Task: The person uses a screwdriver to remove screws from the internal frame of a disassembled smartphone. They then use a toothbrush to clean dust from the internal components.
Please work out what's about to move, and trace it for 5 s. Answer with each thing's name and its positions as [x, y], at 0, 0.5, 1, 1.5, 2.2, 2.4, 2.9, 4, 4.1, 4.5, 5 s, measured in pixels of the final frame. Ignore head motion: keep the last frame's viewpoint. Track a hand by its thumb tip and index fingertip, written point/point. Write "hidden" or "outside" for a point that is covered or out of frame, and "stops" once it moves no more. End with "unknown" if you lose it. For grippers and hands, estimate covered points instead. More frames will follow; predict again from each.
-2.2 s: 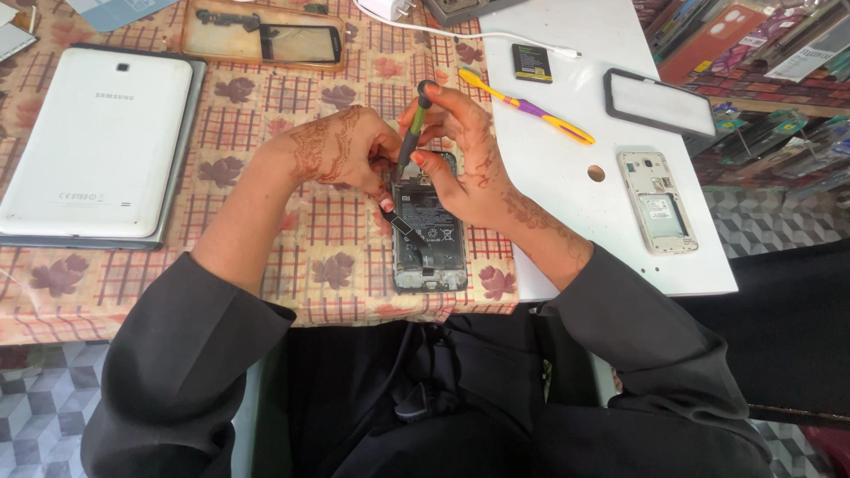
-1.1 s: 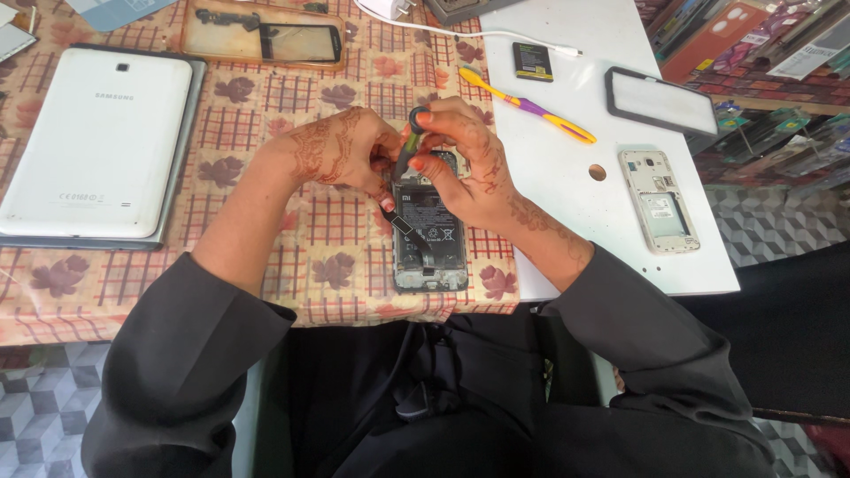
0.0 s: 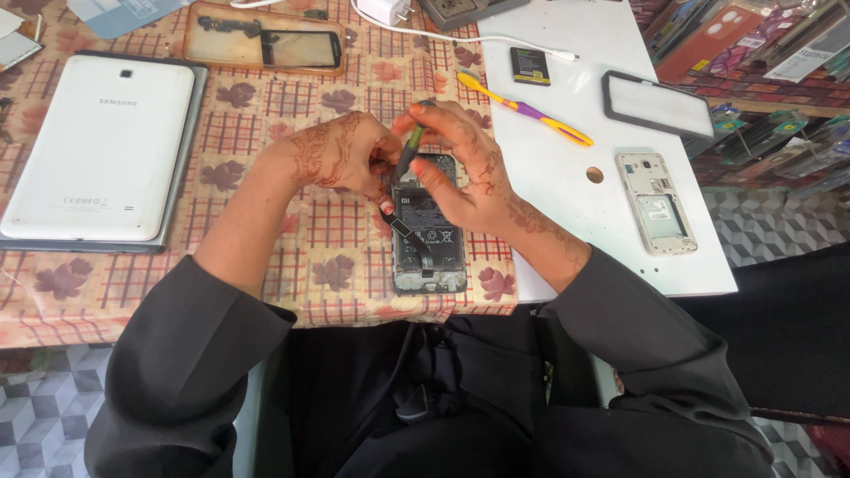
green and black screwdriver: [412, 143] [414, 141] [445, 121] [442, 123] [439, 125] [439, 126] [438, 126] [436, 129] [436, 129] [432, 129] [432, 136]
left hand: [385, 213]/[378, 181] [388, 212]/[377, 179] [386, 204]/[386, 181] [391, 186]/[401, 175] [346, 141]/[352, 133] [348, 141]/[353, 135] [353, 140]/[360, 137] [351, 140]/[354, 133] [352, 135]/[356, 128] [389, 167]/[391, 146] [407, 189]/[411, 168]
right hand: [410, 165]/[413, 110] [411, 157]/[420, 96] [440, 141]/[474, 86] [436, 146]/[462, 87] [435, 144]/[446, 90] [435, 144]/[445, 92] [435, 147]/[443, 96] [428, 148]/[445, 86] [423, 155]/[444, 92] [425, 159]/[445, 91] [425, 158]/[443, 101]

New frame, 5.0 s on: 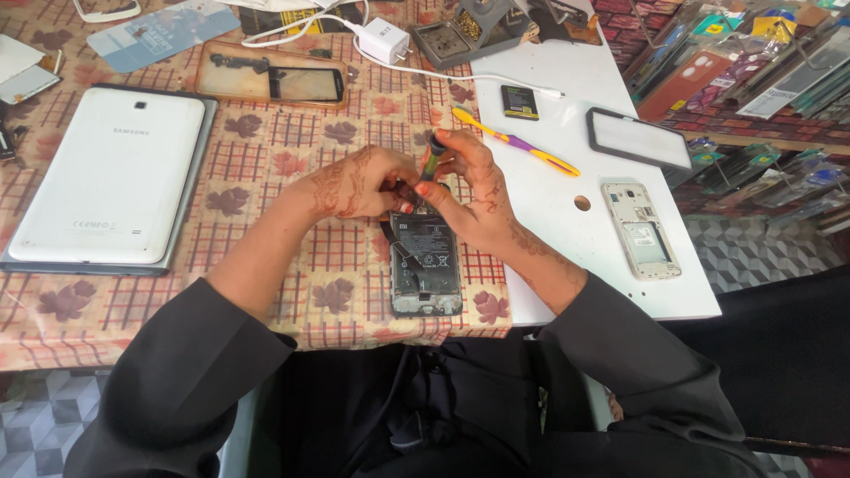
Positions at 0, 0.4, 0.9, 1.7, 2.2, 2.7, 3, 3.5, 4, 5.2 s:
green and black screwdriver: [430, 166] [431, 165] [434, 160] [448, 144] [447, 147] [460, 155] [456, 155] [455, 157] [455, 151] [449, 152]
left hand: [406, 214]/[410, 195] [409, 202]/[422, 184] [406, 202]/[419, 188] [394, 183]/[408, 167] [364, 165]/[359, 149] [366, 165]/[356, 151] [376, 163]/[351, 152] [410, 154]/[395, 141] [410, 185]/[422, 166] [409, 188]/[410, 169]
right hand: [423, 186]/[440, 134] [425, 183]/[443, 133] [433, 172]/[453, 112] [448, 162]/[467, 103] [447, 162]/[467, 106] [445, 173]/[480, 132] [457, 166]/[483, 126] [450, 169]/[477, 130] [447, 167]/[474, 115] [440, 177]/[469, 115]

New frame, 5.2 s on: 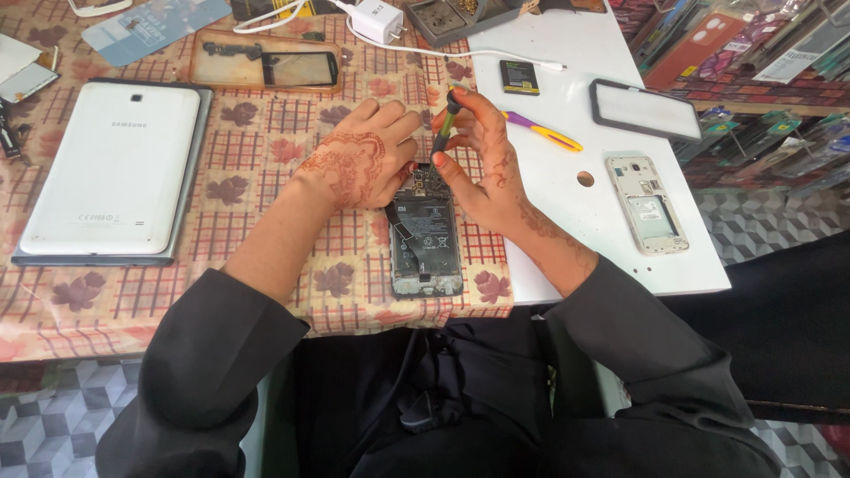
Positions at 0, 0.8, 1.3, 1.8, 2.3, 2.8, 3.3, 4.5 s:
left hand: [406, 171]/[406, 151] [394, 169]/[401, 150] [392, 161]/[395, 153] [390, 159]/[392, 151] [414, 177]/[402, 151] [411, 197]/[396, 159] [408, 197]/[387, 167] [413, 210]/[425, 172]
right hand: [436, 158]/[462, 93] [435, 149]/[470, 79] [432, 151]/[463, 80] [433, 153]/[464, 82] [436, 151]/[475, 83] [442, 147]/[476, 79] [437, 152]/[477, 80] [439, 155]/[466, 102]

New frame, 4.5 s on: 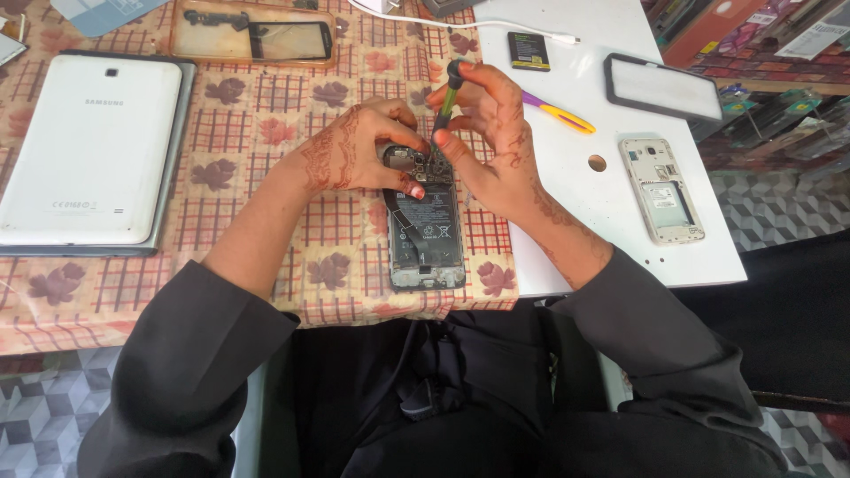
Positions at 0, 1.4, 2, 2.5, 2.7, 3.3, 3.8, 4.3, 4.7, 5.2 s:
green and black screwdriver: [445, 110] [455, 106] [457, 105] [463, 103] [461, 104] [465, 101] [472, 99] [476, 97] [472, 104] [466, 108]
left hand: [414, 196]/[426, 156] [412, 196]/[425, 157] [413, 194]/[423, 155] [413, 161]/[413, 150] [374, 130]/[375, 122] [381, 142]/[368, 123] [395, 195]/[397, 144] [388, 204]/[402, 141] stops
right hand: [441, 138]/[471, 80] [437, 130]/[478, 53] [458, 126]/[483, 67] [459, 119]/[504, 62] [455, 120]/[493, 61] [458, 115]/[502, 44] [470, 107]/[515, 45] [473, 102]/[519, 37] [475, 107]/[513, 54] [471, 109]/[510, 61]

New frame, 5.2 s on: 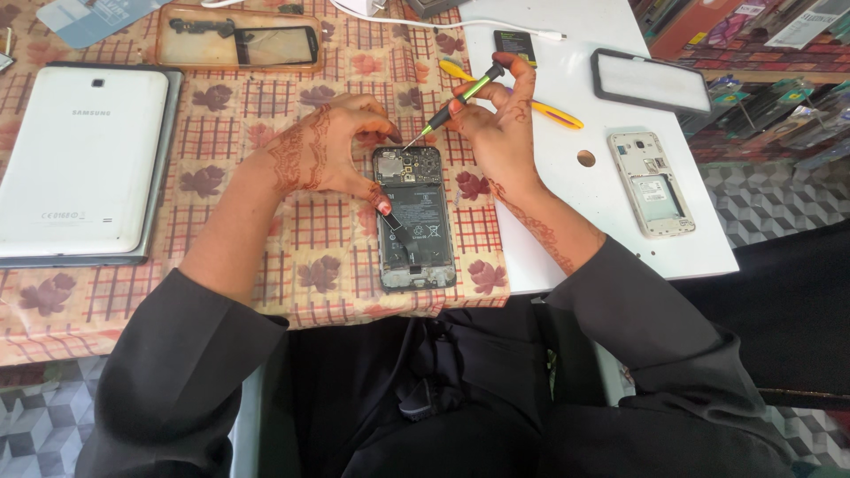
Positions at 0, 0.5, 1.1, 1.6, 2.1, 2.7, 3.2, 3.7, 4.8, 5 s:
green and black screwdriver: [453, 106] [457, 102] [460, 102] [454, 111] [451, 103] [446, 110] [414, 213] [414, 207] [451, 206] [452, 206]
left hand: [380, 209]/[387, 143] [381, 209]/[388, 146] [381, 206]/[389, 147] [382, 211]/[388, 148] [382, 211]/[388, 148] [383, 212]/[389, 147] [376, 205]/[392, 144] [381, 209]/[392, 145] [385, 212]/[392, 150] [386, 211]/[393, 160]
right hand: [458, 107]/[496, 57] [458, 108]/[495, 55] [468, 108]/[500, 48] [457, 107]/[488, 66] [448, 109]/[491, 51] [439, 123]/[473, 63] [399, 212]/[429, 227] [405, 267]/[432, 232] [427, 193]/[452, 191] [432, 191]/[453, 192]

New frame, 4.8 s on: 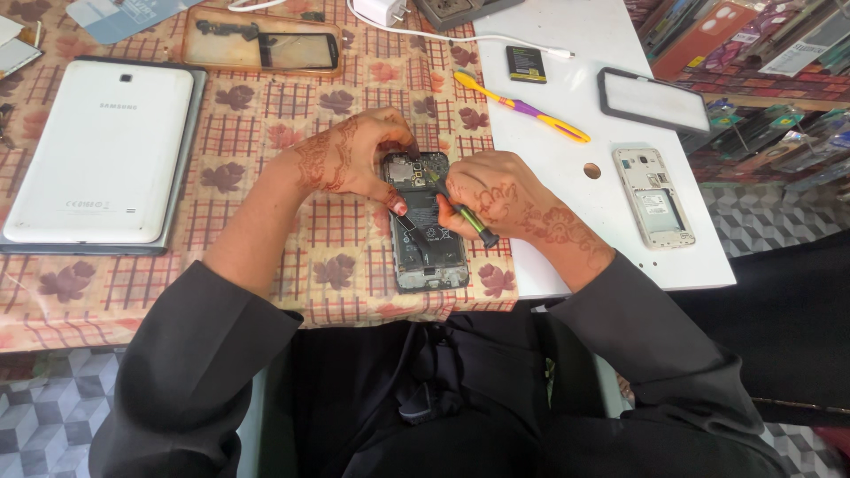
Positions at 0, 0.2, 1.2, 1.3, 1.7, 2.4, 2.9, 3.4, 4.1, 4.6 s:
green and black screwdriver: [464, 211] [464, 211] [463, 122] [461, 124] [470, 138] [455, 148] [461, 151] stops
right hand: [440, 197]/[465, 196] [445, 196]/[465, 197] [459, 134]/[499, 65] [455, 137]/[496, 65] [457, 139]/[495, 102] [467, 161]/[466, 142] [476, 153]/[470, 135] [475, 159]/[468, 145] [468, 163]/[469, 149] [465, 165]/[475, 141]

